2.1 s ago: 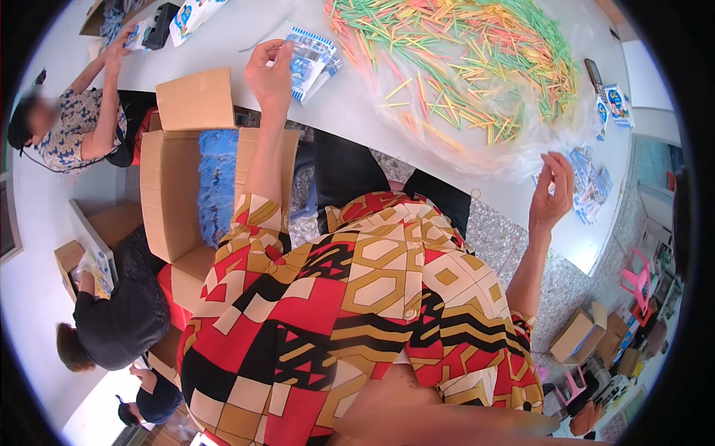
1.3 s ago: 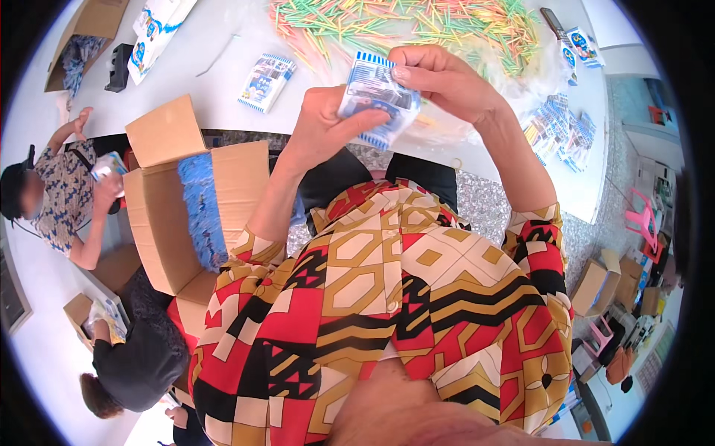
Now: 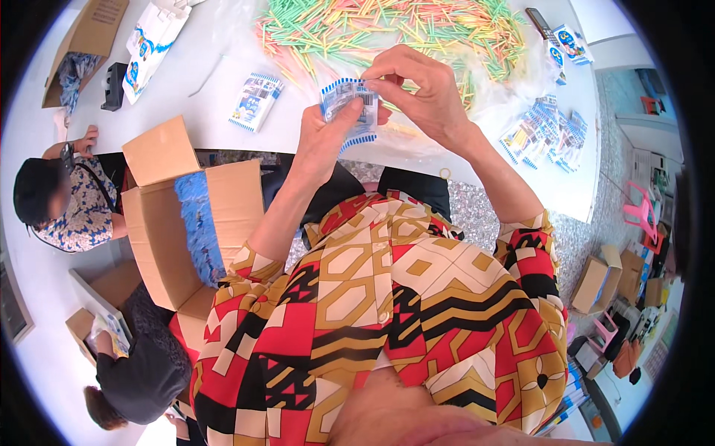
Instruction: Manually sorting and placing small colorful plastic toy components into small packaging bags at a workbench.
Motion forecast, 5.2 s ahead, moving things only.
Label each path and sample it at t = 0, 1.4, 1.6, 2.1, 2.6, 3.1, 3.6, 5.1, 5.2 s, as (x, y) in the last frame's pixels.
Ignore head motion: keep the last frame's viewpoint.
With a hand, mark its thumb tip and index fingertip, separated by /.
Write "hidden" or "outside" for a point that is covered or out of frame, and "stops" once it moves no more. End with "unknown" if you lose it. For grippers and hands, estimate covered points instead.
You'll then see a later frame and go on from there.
stack of blue-and-white packaging bags: (349, 111) (337, 101) (340, 103) (332, 104) (325, 99) (318, 107) (319, 110) (325, 109) (327, 106)
blue-and-white packaging bag: hidden (360, 98) (366, 101) (363, 101) (353, 100) (349, 109) (351, 113) (360, 110) (365, 109)
bunch of colorful plastic sticks: hidden hidden hidden hidden hidden hidden (492, 27) (449, 38) (443, 45)
left hand: (360, 99)/(376, 98) (354, 101)/(356, 86) (360, 104)/(355, 88) (363, 110)/(355, 92) (358, 109)/(348, 88) (351, 115)/(335, 92) (352, 120)/(334, 97) (357, 119)/(343, 95) (357, 118)/(344, 94)
right hand: (373, 88)/(370, 81) (378, 79)/(382, 76) (377, 81)/(380, 73) (380, 87)/(373, 70) (384, 108)/(378, 96) (460, 29)/(456, 18) (498, 31)/(488, 20) (441, 38)/(447, 40) (435, 46)/(441, 45)

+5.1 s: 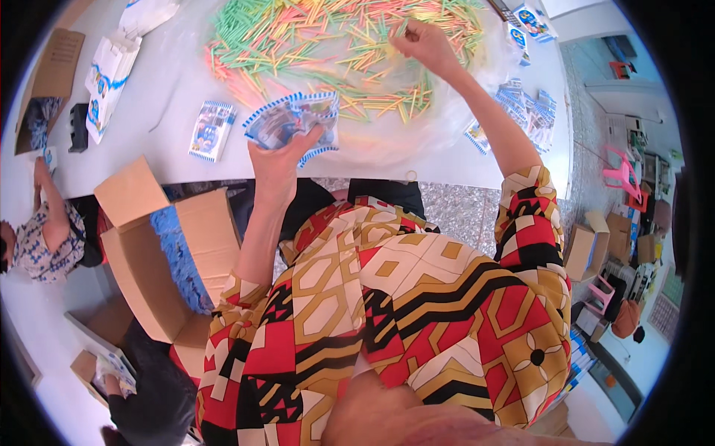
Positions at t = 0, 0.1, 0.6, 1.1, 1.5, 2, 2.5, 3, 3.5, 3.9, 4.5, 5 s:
stack of blue-and-white packaging bags: (281, 125) (283, 122) (297, 118) (302, 121) (301, 113) (291, 108) (301, 102) (308, 108) (328, 112) (330, 120) (307, 127) (303, 125)
blue-and-white packaging bag: (316, 122) (320, 120) (333, 115) (343, 118) (338, 113) (333, 115) (353, 100) (497, 125) (482, 135) stops
bunch of colorful plastic sticks: (399, 36) (394, 44) (367, 70) (358, 74) (341, 79) (339, 82) (349, 112) (491, 129) (481, 137) stops
left hand: (314, 131)/(298, 108) (314, 130)/(299, 108) (323, 126)/(319, 111) (328, 128)/(327, 112) (336, 119)/(328, 100) (330, 116)/(319, 96) (318, 107)/(315, 90) (303, 97)/(307, 86) (332, 105)/(339, 96) (333, 112)/(343, 107) (329, 120)/(334, 104) (333, 123)/(329, 107)
right hand: (392, 37)/(398, 38) (387, 45)/(393, 43) (380, 42)/(375, 43) (361, 64)/(358, 64) (344, 79)/(342, 67) (362, 57)/(349, 42) (392, 77)/(386, 70) (506, 130)/(506, 121) (493, 115)/(502, 104) (353, 108)/(354, 95) (346, 94)/(346, 91) (345, 99)/(349, 96)

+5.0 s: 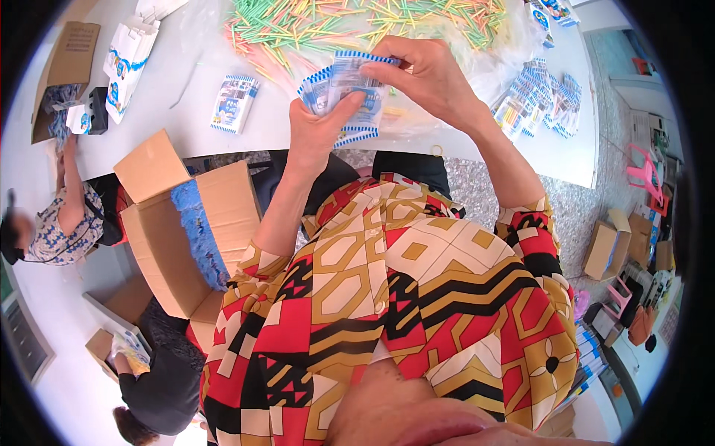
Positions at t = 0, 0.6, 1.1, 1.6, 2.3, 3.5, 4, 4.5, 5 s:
stack of blue-and-white packaging bags: (326, 98) (320, 93) (316, 94) (320, 96) (334, 87) (316, 93) (310, 96) stops
bunch of yellow plastic sticks: hidden hidden hidden hidden hidden hidden outside outside (428, 2)
left hand: (358, 96)/(354, 81) (353, 99)/(343, 81) (348, 98)/(342, 81) (352, 104)/(347, 84) (359, 94)/(360, 79) (355, 103)/(339, 73) stops
right hand: (371, 73)/(375, 69) (370, 74)/(365, 51) (373, 92)/(372, 78) (363, 97)/(360, 88) (369, 92)/(366, 83) outside outside outside outside

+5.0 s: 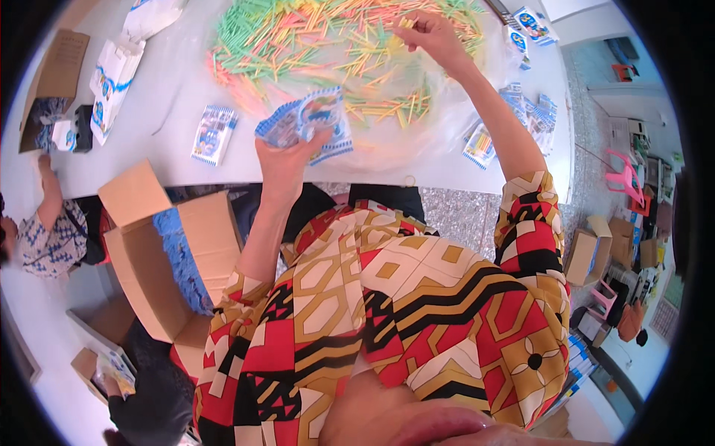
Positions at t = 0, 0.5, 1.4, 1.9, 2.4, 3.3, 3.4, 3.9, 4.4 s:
stack of blue-and-white packaging bags: (287, 126) (298, 122) (301, 121) (306, 119) (313, 121) (338, 126) (335, 127) (313, 126) (309, 124)
blue-and-white packaging bag: (324, 120) (328, 118) (332, 123) (339, 121) (485, 100) (476, 137) stops
bunch of yellow plastic sticks: (401, 33) (366, 56) (324, 98) (339, 103) (476, 105) (474, 140) stops
left hand: (325, 135)/(311, 106) (321, 129)/(323, 110) (336, 129)/(325, 105) (341, 127)/(333, 104) (330, 124)/(317, 98) (356, 127)/(348, 111) (355, 131)/(349, 114) (330, 121)/(331, 109) (333, 129)/(329, 112)
right hand: (396, 30)/(396, 27) (373, 42)/(373, 41) (340, 98)/(326, 87) (365, 96)/(355, 82) (513, 106)/(512, 94) (382, 107)/(385, 93) (356, 113)/(365, 105) (350, 102)/(350, 98) (352, 100)/(357, 99)

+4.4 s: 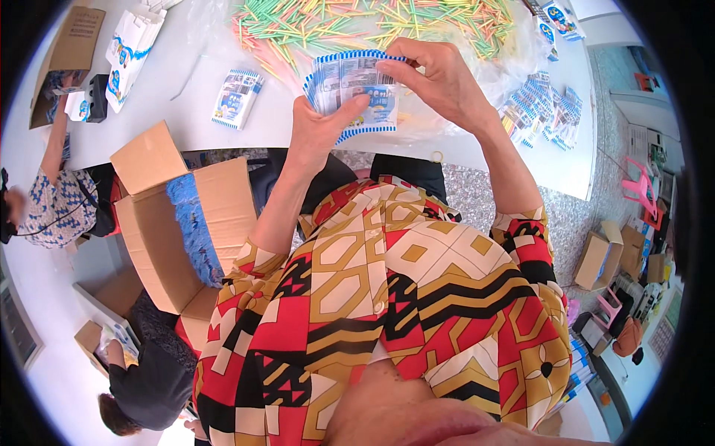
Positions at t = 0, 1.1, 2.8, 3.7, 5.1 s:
stack of blue-and-white packaging bags: (337, 93) (327, 89) (329, 88) (326, 80) (314, 89)
blue-and-white packaging bag: (371, 91) (365, 95) (356, 92) (372, 83) (353, 96)
left hand: (364, 99)/(359, 82) (357, 106)/(348, 80) (354, 97)/(350, 79) (361, 91)/(353, 71) (348, 101)/(330, 74)
right hand: (385, 71)/(390, 71) (397, 96)/(389, 87) (372, 94)/(364, 85) (406, 59)/(392, 37) (461, 7)/outside

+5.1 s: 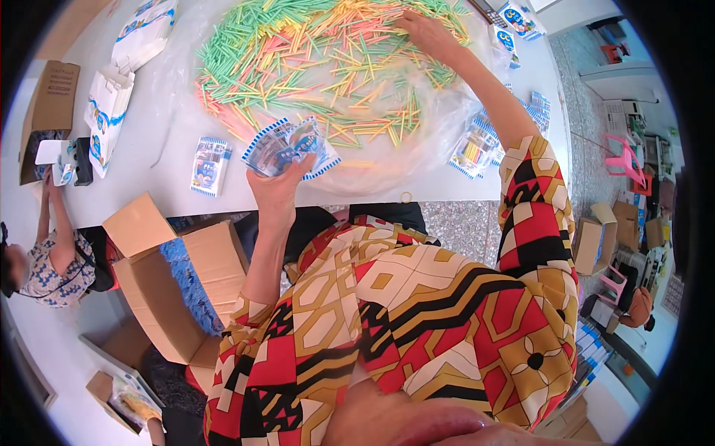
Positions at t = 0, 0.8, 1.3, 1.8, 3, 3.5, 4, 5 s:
stack of blue-and-white packaging bags: (275, 149) (276, 149) (289, 140) (288, 141) (298, 135) (304, 140) (316, 144) (300, 149)
blue-and-white packaging bag: (313, 148) (316, 145) (324, 141) (317, 145) (481, 133) (461, 147) stops
bunch of yellow and green plastic sticks: (402, 27) (385, 60) (329, 100) (311, 127) (473, 140) (460, 149) stops
left hand: (308, 156)/(288, 132) (304, 157)/(292, 132) (313, 148)/(305, 130) (317, 148)/(311, 133) (303, 132)/(295, 117) (319, 138)/(308, 120) (333, 148)/(326, 133) (312, 152)/(310, 140)
right hand: (409, 31)/(398, 23) (374, 68)/(376, 59) (325, 113)/(320, 99) (321, 127)/(304, 115) (503, 130)/(505, 119) (476, 136)/(486, 127) (346, 131)/(348, 119) (329, 123)/(334, 118)

